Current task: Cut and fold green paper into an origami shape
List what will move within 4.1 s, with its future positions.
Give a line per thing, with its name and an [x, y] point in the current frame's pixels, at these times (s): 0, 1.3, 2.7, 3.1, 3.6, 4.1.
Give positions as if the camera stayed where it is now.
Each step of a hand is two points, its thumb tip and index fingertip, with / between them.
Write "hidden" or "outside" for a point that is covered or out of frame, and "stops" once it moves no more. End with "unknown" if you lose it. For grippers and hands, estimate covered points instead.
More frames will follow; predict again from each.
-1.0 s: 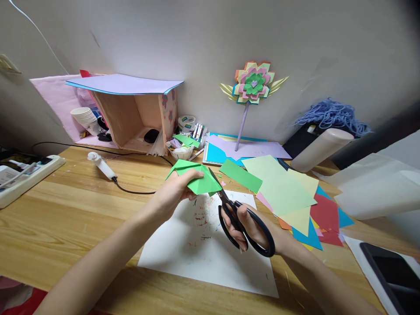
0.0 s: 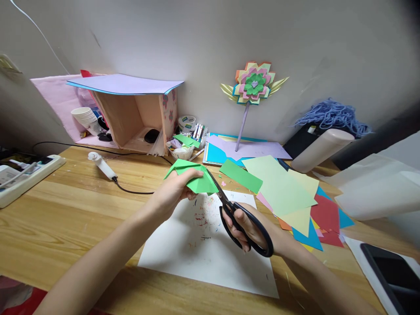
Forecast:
left hand: [204, 172]/[203, 177] [207, 176]/[202, 183] [208, 176]/[209, 175] [207, 175]/[211, 171] [206, 173]/[203, 177] [204, 173]/[202, 175]
right hand: [235, 211]/[230, 228] [235, 210]/[230, 228] [247, 212]/[230, 227] [245, 214]/[231, 226] [243, 214]/[232, 227] [242, 216]/[233, 227]

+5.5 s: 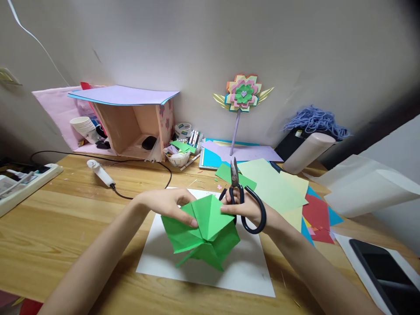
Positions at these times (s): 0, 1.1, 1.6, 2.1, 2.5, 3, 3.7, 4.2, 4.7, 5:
folded green origami paper: [202, 231] [223, 173] [216, 169] [218, 181] [228, 178] [218, 183] [187, 159] [191, 165] [193, 169] [193, 169]
black-handled scissors: [240, 198] [244, 193] [253, 189] [250, 188] [258, 188] [255, 192] [229, 214] [229, 212] stops
left hand: [198, 225]/[200, 228] [219, 191]/[213, 198] [212, 185]/[200, 187] [210, 194]/[199, 191] [215, 191]/[211, 210] [217, 191]/[217, 183] [190, 166]/[187, 153] [195, 171]/[192, 156] [198, 175]/[195, 160] [198, 175]/[195, 160]
right hand: [221, 208]/[227, 205] [224, 191]/[223, 184] [231, 184]/[237, 186] [231, 181]/[239, 186] [240, 178]/[245, 180] [234, 185]/[240, 186] [240, 206]/[219, 229] [235, 202]/[222, 228] [234, 200]/[223, 224] [235, 199]/[223, 223]

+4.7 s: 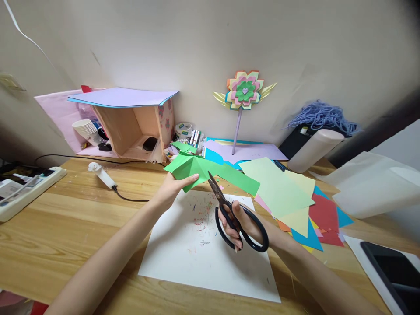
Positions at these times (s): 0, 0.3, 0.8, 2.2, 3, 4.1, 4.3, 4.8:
left hand: [198, 176]/[195, 161] [198, 176]/[195, 160] [198, 177]/[196, 162] [198, 177]/[198, 167] [200, 178]/[200, 168] stops

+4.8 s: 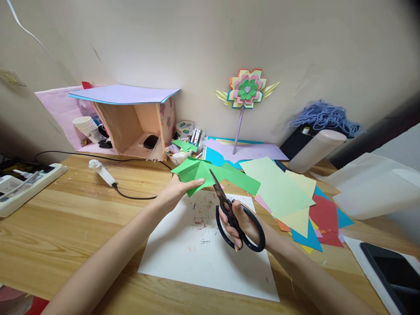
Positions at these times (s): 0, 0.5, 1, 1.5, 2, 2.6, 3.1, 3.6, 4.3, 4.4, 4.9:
left hand: [205, 180]/[203, 168] [205, 181]/[204, 169] [205, 182]/[206, 171] [207, 183]/[209, 174] [207, 185]/[208, 170] [207, 185]/[208, 169] [206, 186]/[208, 171] [205, 186]/[208, 171] [203, 189]/[207, 171] [203, 189]/[207, 172] [203, 189]/[208, 178]

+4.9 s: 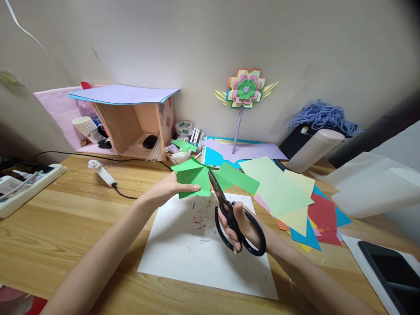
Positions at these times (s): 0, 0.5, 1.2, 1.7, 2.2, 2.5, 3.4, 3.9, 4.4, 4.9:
folded green origami paper: [196, 177] [195, 177] [186, 168] [195, 208] [197, 218] [201, 210] [215, 183] [173, 166] [178, 171] [181, 174]
black-handled scissors: [230, 212] [230, 212] [258, 191] [260, 178] [239, 199] [237, 199] [250, 194] [229, 217] [230, 223] [231, 221]
left hand: [201, 188]/[207, 177] [200, 189]/[206, 177] [191, 183]/[193, 174] [199, 202]/[191, 205] [208, 203]/[199, 200] [208, 196]/[206, 183] [219, 194]/[218, 181] [180, 165]/[177, 175] [183, 170]/[180, 176] [184, 174]/[181, 181]
right hand: [237, 203]/[223, 227] [234, 205]/[224, 226] [255, 181]/[244, 201] [232, 190]/[245, 186] [217, 212]/[229, 204] [217, 211]/[227, 205] [233, 187]/[238, 191] [229, 208]/[217, 228] [212, 227]/[228, 231] [211, 226]/[234, 226]

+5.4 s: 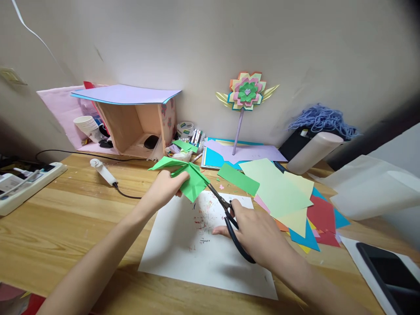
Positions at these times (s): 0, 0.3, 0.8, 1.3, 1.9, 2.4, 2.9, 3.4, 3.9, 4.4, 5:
folded green origami paper: [184, 175] [186, 177] [193, 177] [191, 178] [190, 177] [190, 177] [190, 177] [190, 177] [189, 177] [192, 180] [192, 180]
left hand: [187, 175]/[184, 181] [191, 177]/[189, 183] [195, 170]/[190, 188] [194, 176]/[191, 193] [192, 175]/[189, 190] [192, 175]/[189, 190] [191, 175]/[188, 189] [190, 174]/[187, 190] [193, 178]/[198, 187] [193, 180]/[198, 188] [194, 180]/[195, 190]
right hand: [211, 225]/[234, 222] [213, 221]/[233, 220] [233, 208]/[232, 232] [238, 207]/[234, 233] [236, 208]/[234, 235] [235, 208]/[230, 231] [233, 209]/[231, 232] [230, 211]/[231, 231] [232, 210]/[232, 232] [234, 210]/[229, 232] [227, 213]/[230, 231]

